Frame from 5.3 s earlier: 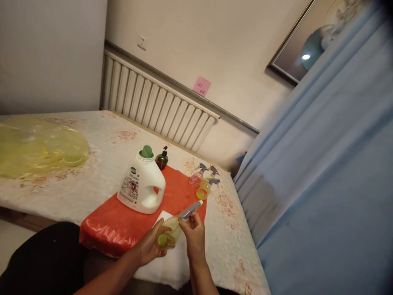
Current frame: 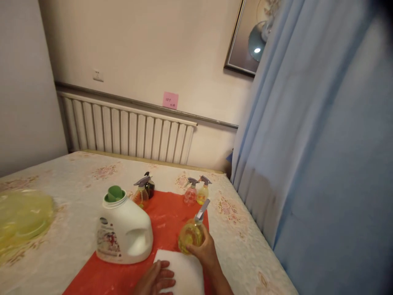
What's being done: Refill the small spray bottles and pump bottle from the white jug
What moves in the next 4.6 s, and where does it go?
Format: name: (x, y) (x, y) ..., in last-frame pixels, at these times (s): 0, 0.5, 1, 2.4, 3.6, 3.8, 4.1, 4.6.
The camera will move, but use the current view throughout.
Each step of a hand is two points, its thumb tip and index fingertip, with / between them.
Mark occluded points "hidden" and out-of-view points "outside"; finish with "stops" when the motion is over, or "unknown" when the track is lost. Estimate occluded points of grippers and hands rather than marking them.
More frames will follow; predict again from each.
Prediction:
yellow clear spray bottle: (192, 236) (170, 284) (170, 294) outside outside outside stops
grey trigger spray head: (202, 211) (181, 240) (191, 257) (172, 284) (198, 265) (202, 242) (202, 235) (200, 232)
left hand: (161, 256)/(170, 263) (162, 267)/(179, 268) (162, 275)/(177, 274) (161, 279)/(180, 290) (160, 280)/outside (159, 281)/outside (159, 282)/(180, 294) (158, 282)/(179, 294)
right hand: (187, 244)/(194, 223) outside/(174, 252) (178, 276)/(183, 267) outside/(173, 257) (187, 266)/(189, 245) (194, 248)/(197, 232) (196, 241)/(199, 230) (194, 241)/(198, 229)

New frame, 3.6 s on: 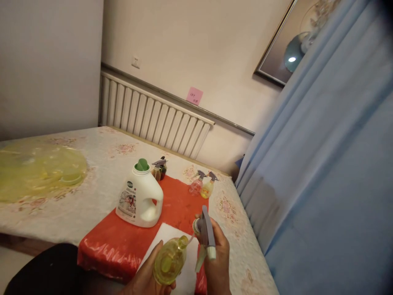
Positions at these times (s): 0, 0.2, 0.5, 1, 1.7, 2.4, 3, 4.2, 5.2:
yellow clear spray bottle: (170, 260) (170, 261) (170, 263) (168, 262) (154, 255) (158, 238) (165, 237) (167, 244) (169, 246)
grey trigger spray head: (206, 230) (211, 217) (211, 211) (210, 209) (187, 197) (170, 214) stops
left hand: (166, 241)/(180, 258) (165, 241)/(180, 260) (165, 242)/(180, 257) (165, 242)/(178, 257) (152, 238)/(163, 252) (155, 227)/(167, 233) (158, 226)/(172, 222) (160, 232)/(175, 228) unknown
right hand: (197, 230)/(199, 216) (203, 220)/(206, 209) (205, 215)/(208, 209) (203, 215)/(207, 208) (190, 201)/(190, 197) (177, 223)/(176, 214) (159, 250)/(174, 222) (161, 260)/(178, 227) (162, 261)/(177, 228)

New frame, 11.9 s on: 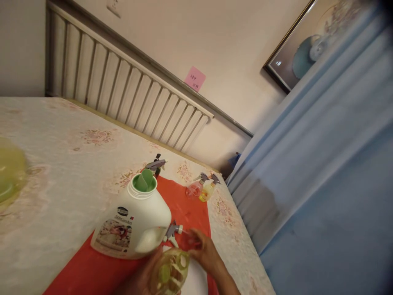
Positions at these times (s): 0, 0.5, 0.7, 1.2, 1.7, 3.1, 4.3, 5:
yellow clear spray bottle: (170, 272) (172, 272) (172, 270) (172, 266) (172, 265) (171, 266) (175, 265) (181, 265)
grey trigger spray head: (173, 232) (182, 221) (216, 204) (242, 205) (204, 237) (200, 251) (205, 249) (212, 245)
left hand: (164, 244)/(181, 262) (166, 244)/(181, 261) (166, 244)/(180, 259) (165, 245)/(178, 258) (165, 243)/(180, 255) (165, 243)/(180, 254) (166, 246)/(182, 246) (172, 289)/(182, 247)
right hand: (185, 254)/(185, 231) (189, 222)/(186, 222) (212, 205)/(208, 202) (232, 207)/(228, 201) (195, 239)/(193, 235) (190, 250)/(188, 246) (195, 252)/(195, 246) (201, 248)/(199, 242)

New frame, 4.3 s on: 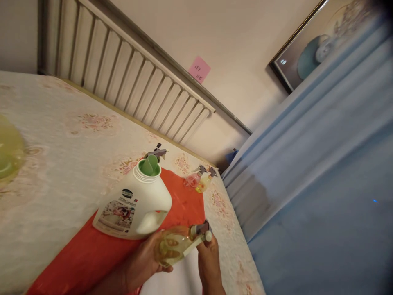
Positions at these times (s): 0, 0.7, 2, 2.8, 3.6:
yellow clear spray bottle: (173, 245) (179, 245) (178, 247) (180, 247) (181, 248)
left hand: (165, 229)/(180, 229) (171, 264)/(180, 230) (166, 230)/(181, 239) (168, 233)/(182, 240) (173, 258)/(182, 232)

